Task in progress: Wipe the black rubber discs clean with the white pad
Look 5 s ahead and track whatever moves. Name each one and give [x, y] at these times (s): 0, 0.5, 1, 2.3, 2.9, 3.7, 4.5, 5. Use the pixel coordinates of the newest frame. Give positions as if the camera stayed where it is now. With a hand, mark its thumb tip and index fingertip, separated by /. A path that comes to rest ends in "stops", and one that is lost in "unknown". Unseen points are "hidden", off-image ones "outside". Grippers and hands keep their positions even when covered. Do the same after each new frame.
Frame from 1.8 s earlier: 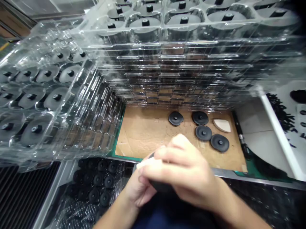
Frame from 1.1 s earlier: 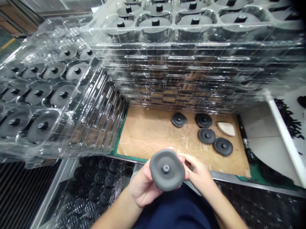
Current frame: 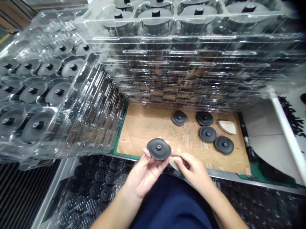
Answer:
white wedge-shaped pad: [175, 162] [157, 152] [146, 168] [169, 140] stops
black rubber disc: [159, 149] [170, 170] [168, 161] [170, 161] [176, 175] outside hidden hidden
left hand: [150, 144]/[158, 138] [163, 166]/[173, 151] [157, 159]/[163, 144] [179, 184]/[152, 134] [183, 198]/[164, 138] unknown
right hand: [176, 159]/[171, 156] [179, 157]/[164, 153] [166, 163]/[153, 164] [180, 165]/[177, 159] [183, 184]/[183, 181] outside unknown

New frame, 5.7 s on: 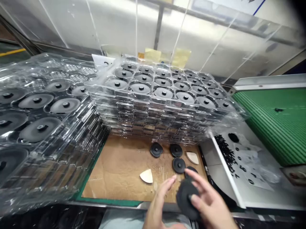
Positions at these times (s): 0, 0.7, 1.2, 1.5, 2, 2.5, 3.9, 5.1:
white wedge-shaped pad: [147, 176] [145, 175] [150, 183] [136, 204] [157, 188] [131, 195] [141, 206] [150, 174]
black rubber disc: [189, 199] [123, 185] [131, 183] [135, 188] [145, 195] [144, 221] [141, 193] [146, 213]
left hand: outside/[169, 181] [109, 188]/[121, 172] [120, 185]/[130, 171] [134, 191]/[137, 172] [139, 198]/[144, 176] [142, 201]/[151, 193] [143, 198]/[144, 177] [143, 218]/[155, 193]
right hand: [192, 190]/[185, 171] [148, 177]/[144, 171] [149, 182]/[145, 179] [136, 201]/[126, 193] [161, 194]/[152, 184] [147, 200]/[132, 199] [145, 206]/[133, 201] [157, 179]/[147, 172]

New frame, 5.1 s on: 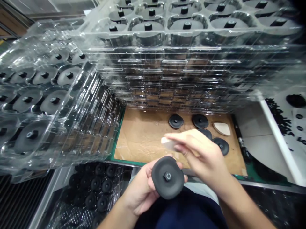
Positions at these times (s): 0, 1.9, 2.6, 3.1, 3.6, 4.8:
white wedge-shaped pad: [169, 143] hidden [166, 156] [166, 181] [172, 144] [143, 169]
black rubber disc: [167, 177] hidden [163, 167] [157, 167] [156, 170] hidden
right hand: [178, 148]/[165, 140] [169, 160]/[154, 162] [178, 162]/[169, 146] [171, 184]/[158, 182] [178, 144]/[171, 140] [168, 173]/[151, 171]

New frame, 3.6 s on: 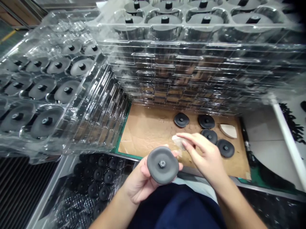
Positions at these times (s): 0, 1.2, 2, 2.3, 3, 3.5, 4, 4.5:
white wedge-shaped pad: [178, 141] [151, 161] [161, 174] [157, 170] [159, 154] [185, 151] [153, 174] [177, 140]
black rubber disc: [163, 165] hidden [156, 155] [165, 160] [165, 164] [165, 167] [171, 167] [160, 159]
right hand: [184, 142]/[176, 137] [177, 167]/[160, 164] [163, 170]/[150, 165] [172, 176]/[157, 169] [178, 161]/[162, 162] [186, 151]/[183, 144] [176, 173]/[159, 174] [181, 142]/[170, 140]

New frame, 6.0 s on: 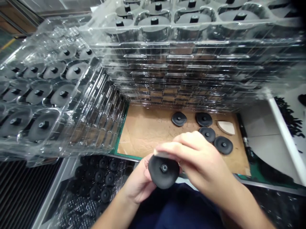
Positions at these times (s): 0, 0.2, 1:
white wedge-shaped pad: [162, 154] [165, 150] [171, 142]
black rubber disc: [164, 169] [163, 179] [168, 163]
left hand: [160, 173]/[168, 156] [166, 170]/[172, 156] [166, 179]/[149, 138]
right hand: [168, 156]/[153, 158] [167, 159]/[151, 160] [180, 158]/[173, 151]

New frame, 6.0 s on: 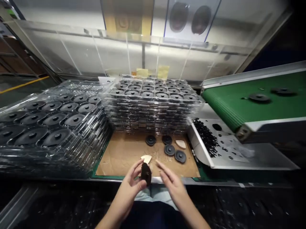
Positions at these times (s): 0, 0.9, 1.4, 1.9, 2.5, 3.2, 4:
white wedge-shaped pad: [146, 159] [132, 142] [143, 152] [129, 148] [152, 162] [144, 146] [135, 147]
black rubber disc: [146, 174] [140, 155] [137, 153] [140, 157] [134, 156] [138, 155] [137, 157]
left hand: [146, 181]/[144, 161] [134, 151]/[138, 148] [135, 153]/[140, 147] [143, 156]/[146, 157] [125, 154]/[134, 150] [134, 153]/[139, 149] [134, 156]/[142, 152]
right hand: [158, 174]/[154, 163] [139, 148]/[135, 142] [145, 157]/[139, 152] [137, 151]/[128, 152] [150, 168]/[148, 161] [146, 150]/[143, 145] [142, 151]/[135, 152]

